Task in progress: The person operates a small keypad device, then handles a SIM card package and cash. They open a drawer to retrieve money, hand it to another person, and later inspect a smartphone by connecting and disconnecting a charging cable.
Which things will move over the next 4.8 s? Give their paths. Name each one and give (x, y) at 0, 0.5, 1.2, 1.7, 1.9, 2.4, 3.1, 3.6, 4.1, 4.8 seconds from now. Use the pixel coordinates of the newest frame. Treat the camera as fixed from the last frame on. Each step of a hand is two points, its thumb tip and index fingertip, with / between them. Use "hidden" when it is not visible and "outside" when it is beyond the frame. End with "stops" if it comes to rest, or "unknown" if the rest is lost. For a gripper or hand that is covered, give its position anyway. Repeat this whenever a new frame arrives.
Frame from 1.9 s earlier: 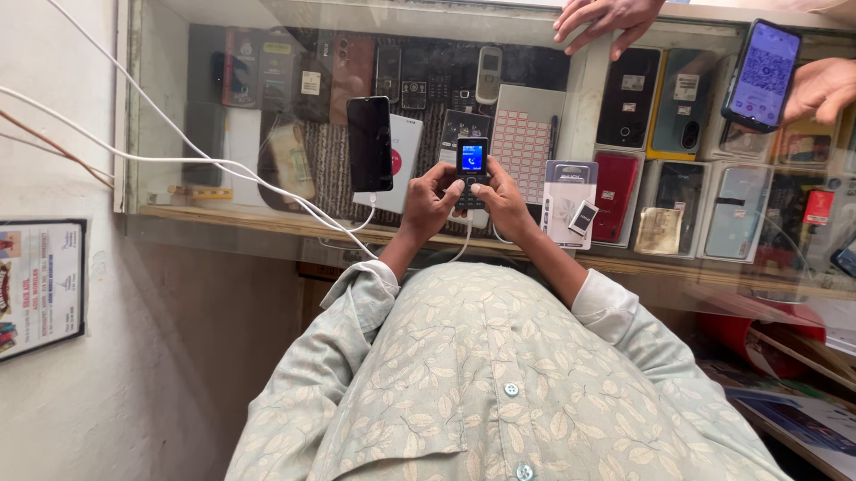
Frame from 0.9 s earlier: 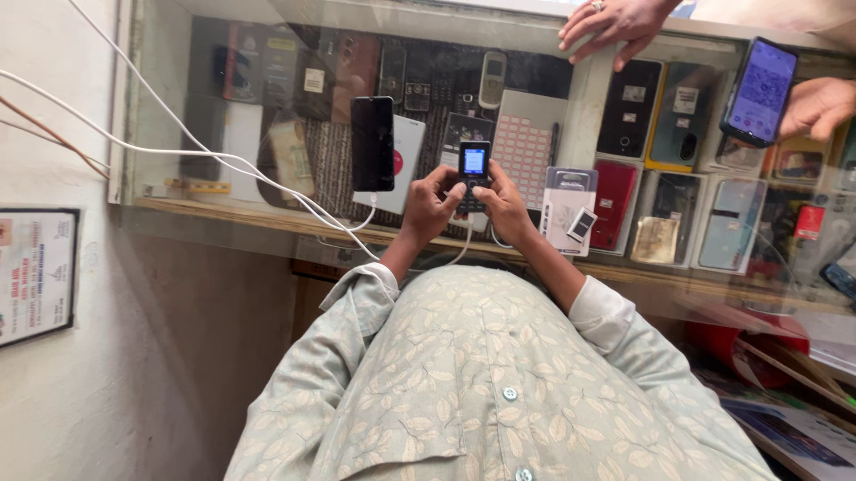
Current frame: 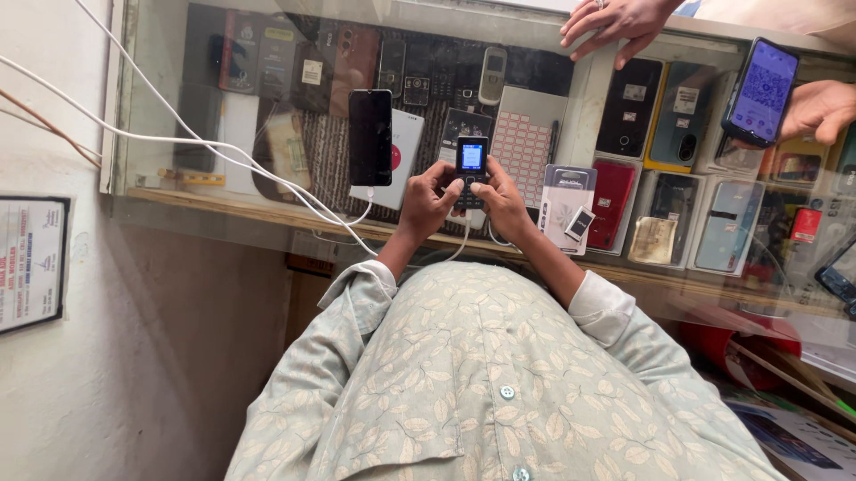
right hand: (474, 185)/(468, 159) (475, 185)/(468, 161) (474, 183)/(466, 159) (474, 190)/(469, 160) (463, 201)/(471, 153) (464, 194)/(469, 151) (476, 186)/(471, 151) (480, 189)/(468, 153) (474, 199)/(464, 152) (482, 174)/(466, 161)

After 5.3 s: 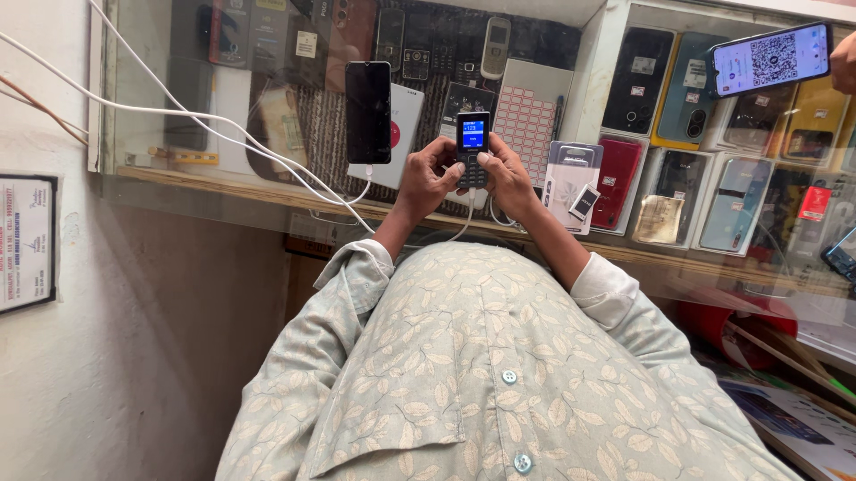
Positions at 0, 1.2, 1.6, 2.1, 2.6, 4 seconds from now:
right hand: (482, 154)/(467, 139) (472, 178)/(463, 133) (473, 174)/(467, 133) (483, 158)/(469, 134) (482, 160)/(470, 130) (468, 178)/(467, 130)

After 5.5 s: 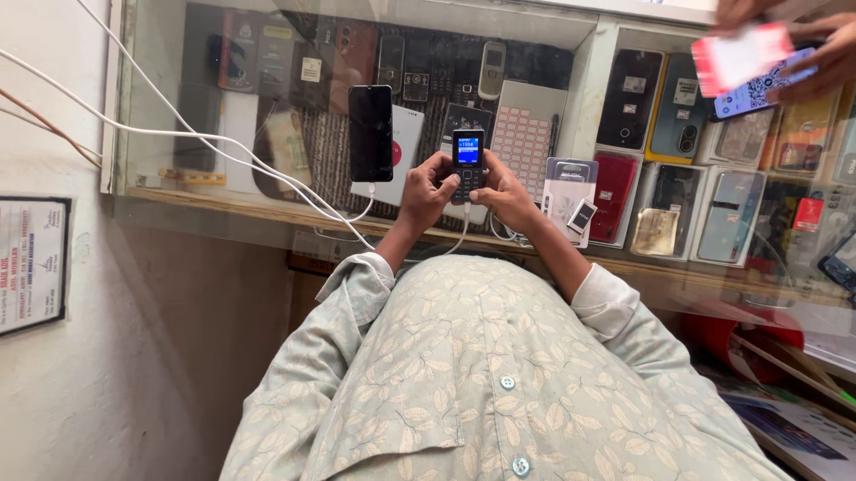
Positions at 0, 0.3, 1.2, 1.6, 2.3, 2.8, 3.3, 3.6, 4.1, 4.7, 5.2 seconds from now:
black keypad phone: (467, 166) (468, 166) (454, 170) (455, 169) (459, 176) (459, 178) (465, 179) (466, 175) (461, 170) (468, 161) (486, 166)
left hand: (458, 175)/(459, 172) (458, 176)/(459, 174) (449, 166)/(449, 174) (451, 166)/(448, 174) (456, 172)/(452, 180) (460, 174)/(456, 178) (461, 172)/(462, 181) (462, 171)/(463, 178) (458, 166)/(461, 172) (463, 158)/(467, 155) (479, 169)/(483, 161)
right hand: (471, 194)/(463, 154) (470, 190)/(466, 151) (527, 174)/(523, 161) outside outside outside outside (494, 180)/(499, 160) (478, 158)/(465, 160) (475, 168)/(476, 152) (496, 177)/(494, 152)

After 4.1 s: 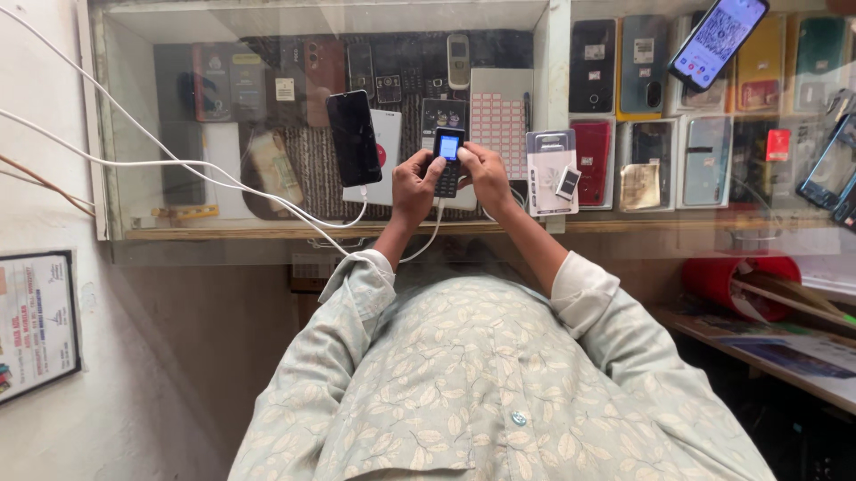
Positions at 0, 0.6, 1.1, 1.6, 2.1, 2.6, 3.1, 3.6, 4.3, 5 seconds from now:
black keypad phone: (445, 162) (451, 152) (469, 154) stops
left hand: (442, 158)/(445, 163) (445, 149)/(448, 146) (462, 158)/(465, 150) (463, 166)/(466, 151) (463, 164)/(470, 154) (458, 163)/(465, 156) (460, 162)/(466, 152) (458, 171)/(462, 151) stops
right hand: (459, 148)/(447, 152) (458, 158)/(457, 142) (479, 162)/(473, 140) (474, 165)/(474, 138) (461, 189)/(476, 143) (459, 189)/(473, 140) (463, 182)/(469, 144) (457, 184)/(465, 145) (469, 183)/(468, 142) (475, 167)/(467, 145)

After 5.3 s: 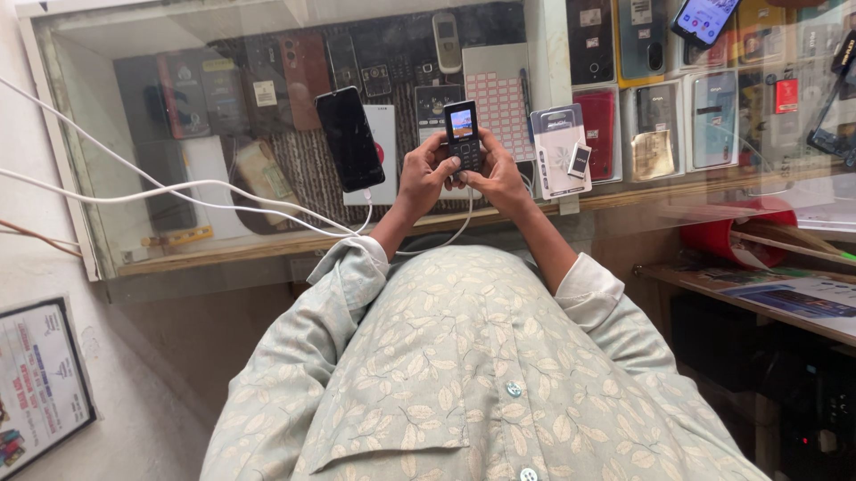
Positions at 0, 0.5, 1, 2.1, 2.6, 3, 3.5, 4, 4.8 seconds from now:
right hand: (459, 173)/(461, 132) (467, 169)/(464, 128) (473, 170)/(461, 131) (471, 155)/(465, 132) (467, 151)/(463, 133) (464, 149)/(460, 128) (461, 151)/(457, 130) (461, 151)/(456, 129) (471, 149)/(464, 129)

